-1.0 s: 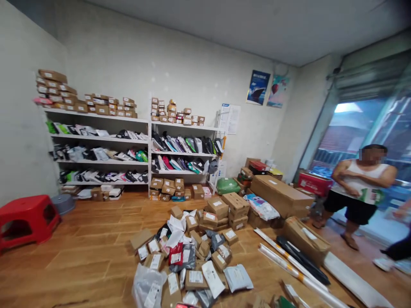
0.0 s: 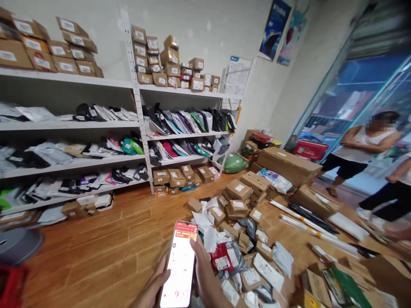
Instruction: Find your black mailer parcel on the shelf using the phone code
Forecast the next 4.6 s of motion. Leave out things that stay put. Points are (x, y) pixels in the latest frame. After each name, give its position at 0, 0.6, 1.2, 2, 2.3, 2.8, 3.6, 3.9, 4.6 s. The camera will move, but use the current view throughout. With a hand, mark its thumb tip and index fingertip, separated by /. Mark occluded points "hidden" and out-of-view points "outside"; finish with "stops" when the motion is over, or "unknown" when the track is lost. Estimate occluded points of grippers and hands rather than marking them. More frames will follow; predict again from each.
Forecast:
smartphone: (179, 265) (162, 191) (151, 169) (144, 163) stops
left hand: (169, 264)/(170, 246) (153, 194)/(158, 187) (143, 169)/(152, 168) (141, 160)/(148, 163) (139, 162)/(147, 161) (139, 161)/(148, 162) (138, 162)/(149, 161) (137, 163)/(149, 160) (142, 160)/(149, 162)
right hand: (191, 238)/(186, 229) (162, 197)/(168, 183) (149, 171)/(158, 165) (139, 164)/(148, 157) (139, 163)/(149, 157) (139, 162)/(149, 156) (143, 162)/(153, 158) (141, 162)/(150, 157) (148, 153)/(149, 157)

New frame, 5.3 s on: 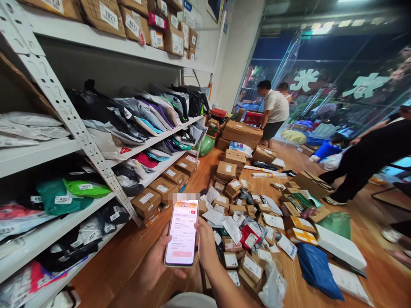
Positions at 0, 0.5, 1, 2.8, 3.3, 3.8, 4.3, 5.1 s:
smartphone: (182, 233) (181, 222) (206, 191) (219, 139) (213, 136) (210, 139) (207, 133) (207, 132)
gray plastic mailer bag: hidden hidden hidden (199, 132) (199, 132) (193, 136) stops
left hand: (173, 234)/(168, 218) (173, 223)/(172, 215) (182, 181)/(183, 185) (188, 142)/(189, 143) (205, 136)/(205, 135) (195, 137)/(196, 138) stops
right hand: (193, 221)/(184, 221) (193, 210)/(184, 207) (215, 183)/(202, 185) (220, 137)/(216, 139) (213, 134)/(210, 137) (210, 137)/(208, 140) (205, 131)/(204, 133) (209, 130)/(203, 133)

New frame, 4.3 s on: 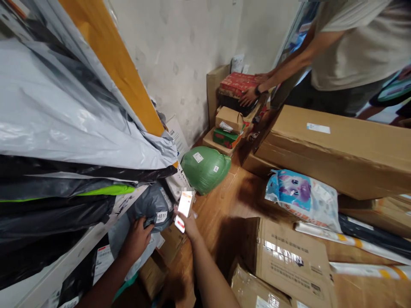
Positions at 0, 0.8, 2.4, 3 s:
smartphone: (184, 210) (176, 229) outside outside
right hand: (175, 212)/(179, 203) (185, 217)/(167, 222) outside outside

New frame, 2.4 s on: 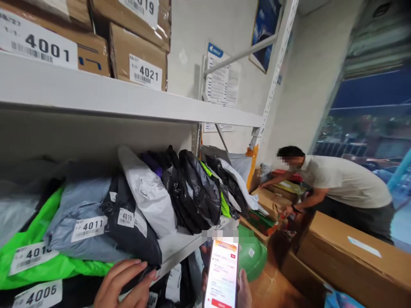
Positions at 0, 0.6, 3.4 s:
smartphone: (222, 275) (216, 243) (185, 209)
black mailer parcel: (175, 192) (175, 192) (176, 173)
left hand: (140, 282)/(154, 273) (180, 197)/(175, 184) (170, 186)/(168, 186)
right hand: (242, 266)/(213, 259) (223, 238)/(203, 227) (182, 208)/(181, 202)

